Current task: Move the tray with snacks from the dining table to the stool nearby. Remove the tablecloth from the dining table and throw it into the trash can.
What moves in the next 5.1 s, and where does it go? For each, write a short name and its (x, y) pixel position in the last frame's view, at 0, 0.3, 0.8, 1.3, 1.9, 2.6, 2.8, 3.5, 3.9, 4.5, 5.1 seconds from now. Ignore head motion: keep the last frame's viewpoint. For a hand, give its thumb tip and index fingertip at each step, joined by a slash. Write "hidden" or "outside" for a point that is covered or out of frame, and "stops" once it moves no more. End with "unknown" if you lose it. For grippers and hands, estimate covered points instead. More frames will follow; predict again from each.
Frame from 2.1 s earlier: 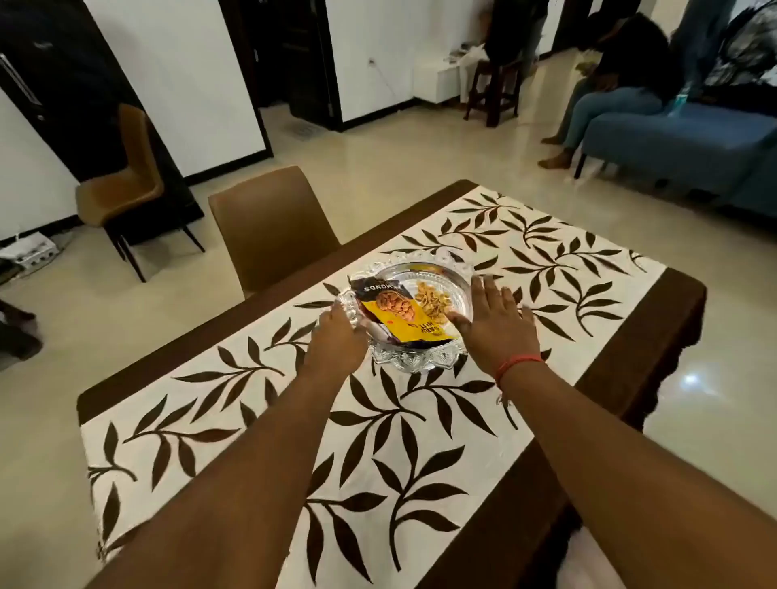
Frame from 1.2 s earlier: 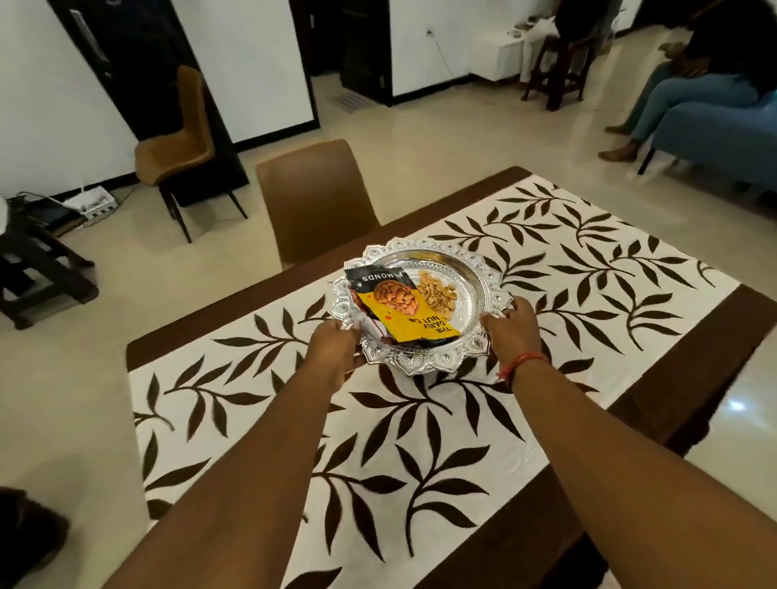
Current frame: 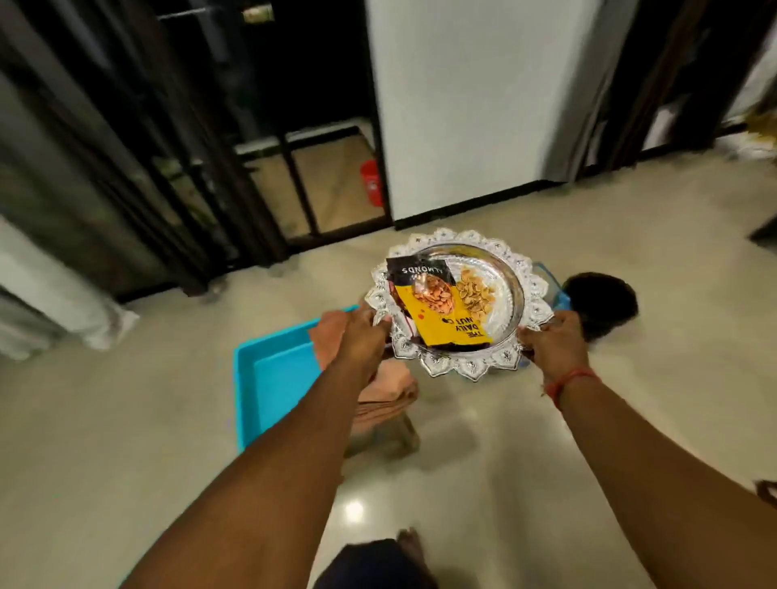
silver tray with snacks: (459, 301) (324, 322) (246, 355) (253, 361) (248, 358) (254, 327) (254, 327) hidden hidden hidden hidden
left hand: (388, 318)/(391, 316) (274, 348)/(282, 348) (205, 393)/(210, 394) (217, 403)/(221, 403) (210, 388)/(198, 394) (429, 315)/(435, 285) (555, 372)/(565, 332) outside outside outside outside
right hand: (519, 340)/(536, 320) (391, 341)/(407, 324) (308, 371)/(322, 363) (310, 385)/(317, 374) (306, 373)/(322, 367) (449, 320)/(485, 303) (578, 379)/(630, 367) outside outside outside outside

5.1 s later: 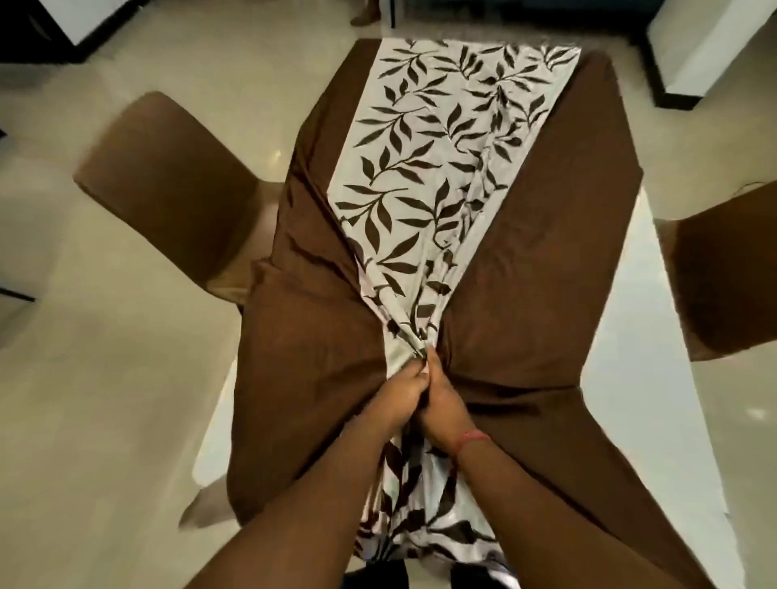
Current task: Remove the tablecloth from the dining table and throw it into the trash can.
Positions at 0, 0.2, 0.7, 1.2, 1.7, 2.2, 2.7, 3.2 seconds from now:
brown and white leaf-patterned tablecloth: (431, 273) (435, 278) (456, 255) (486, 240) (482, 252) (469, 320) (461, 364) (451, 375)
left hand: (426, 372)/(431, 360) (439, 392)/(451, 370) (504, 313)/(490, 238) (561, 196)/(584, 201) (566, 278)/(571, 284) unknown
right hand: (414, 399)/(424, 346) (448, 391)/(435, 350) (527, 319)/(490, 307) (572, 289)/(614, 218) (649, 194)/(606, 172) (537, 398)/(515, 376) (460, 393)/(487, 329) (468, 384)/(458, 378)

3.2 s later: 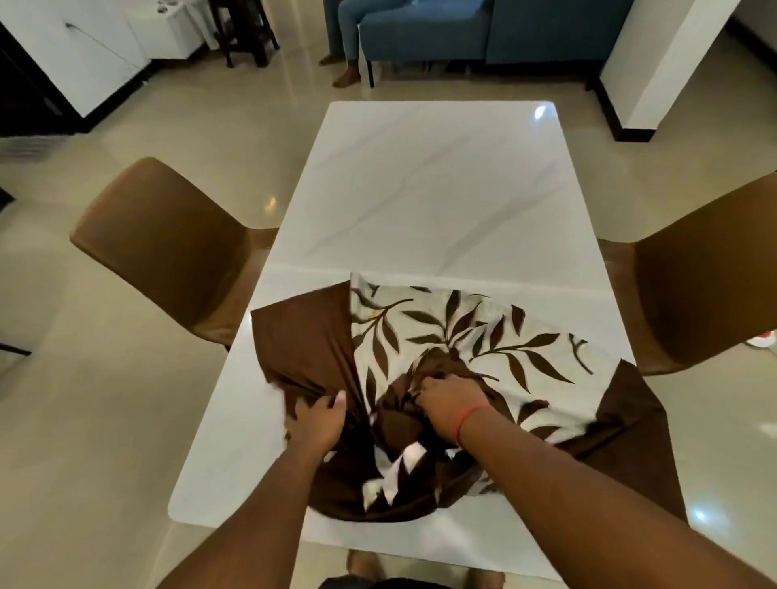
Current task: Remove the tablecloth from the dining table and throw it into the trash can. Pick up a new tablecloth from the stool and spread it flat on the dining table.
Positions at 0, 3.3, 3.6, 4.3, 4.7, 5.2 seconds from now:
brown and white leaf-patterned tablecloth: (431, 401) hidden outside outside stops

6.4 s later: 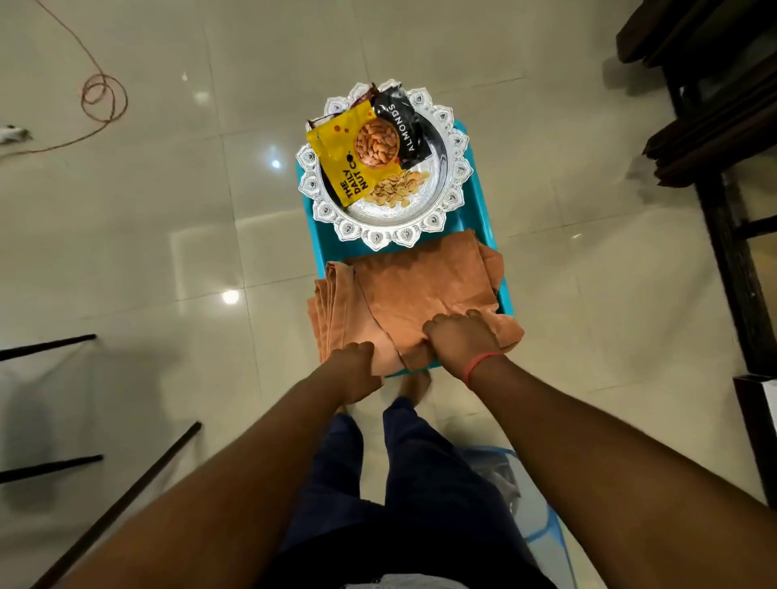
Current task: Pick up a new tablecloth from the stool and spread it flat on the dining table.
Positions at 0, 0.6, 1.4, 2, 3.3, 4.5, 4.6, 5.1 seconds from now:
orange tablecloth: (410, 301) (392, 329) outside outside outside outside outside outside
left hand: (381, 382)/(370, 359) (354, 343)/(357, 334) outside outside unknown
right hand: (434, 341)/(431, 337) (415, 323)/(405, 308) outside outside unknown

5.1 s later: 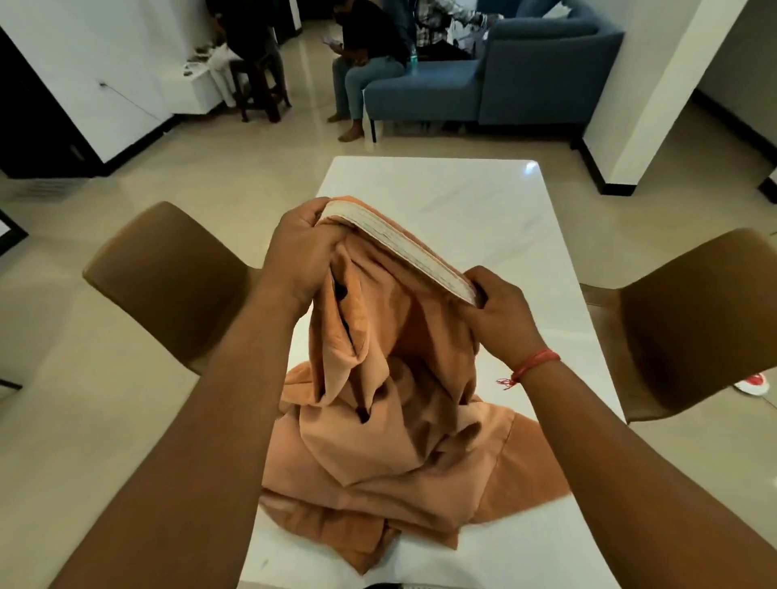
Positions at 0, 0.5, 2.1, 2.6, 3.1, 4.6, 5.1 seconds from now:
orange tablecloth: (395, 395) (432, 354) (435, 419) (433, 269) (430, 137) (394, 426) (418, 448)
left hand: (347, 222)/(364, 210) (261, 184)/(288, 180) (384, 408)/(371, 371) unknown
right hand: (451, 298)/(454, 292) (611, 207)/(597, 193) (460, 399)/(452, 375) unknown

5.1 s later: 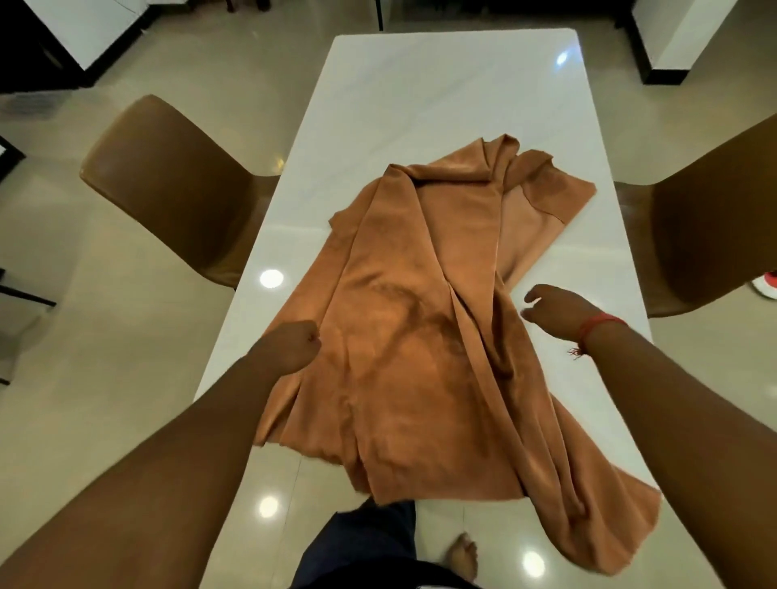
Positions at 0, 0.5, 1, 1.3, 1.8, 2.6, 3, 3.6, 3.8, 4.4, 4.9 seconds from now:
orange tablecloth: (431, 334) (422, 285) (424, 288) (425, 279) (443, 242) (440, 264) (451, 283) (452, 267) (450, 228) (426, 190) (449, 194)
left hand: (325, 336)/(319, 340) (369, 182)/(363, 175) (416, 187)/(408, 209) (426, 159)/(427, 171) (424, 123)/(417, 105) (324, 161)/(331, 158) (440, 237)/(426, 227) (424, 215)/(417, 220) (428, 122)/(421, 129) (364, 184)/(356, 192) (350, 138)/(349, 145)
right hand: (523, 313)/(527, 303) (476, 202)/(491, 208) (485, 264)/(474, 256) (478, 217)/(479, 214) (450, 155)/(442, 157) (552, 141)/(550, 145) (483, 220)/(477, 225) (475, 220)/(477, 223) (475, 126)/(473, 132) (478, 190)/(476, 192) (594, 204)/(598, 206)

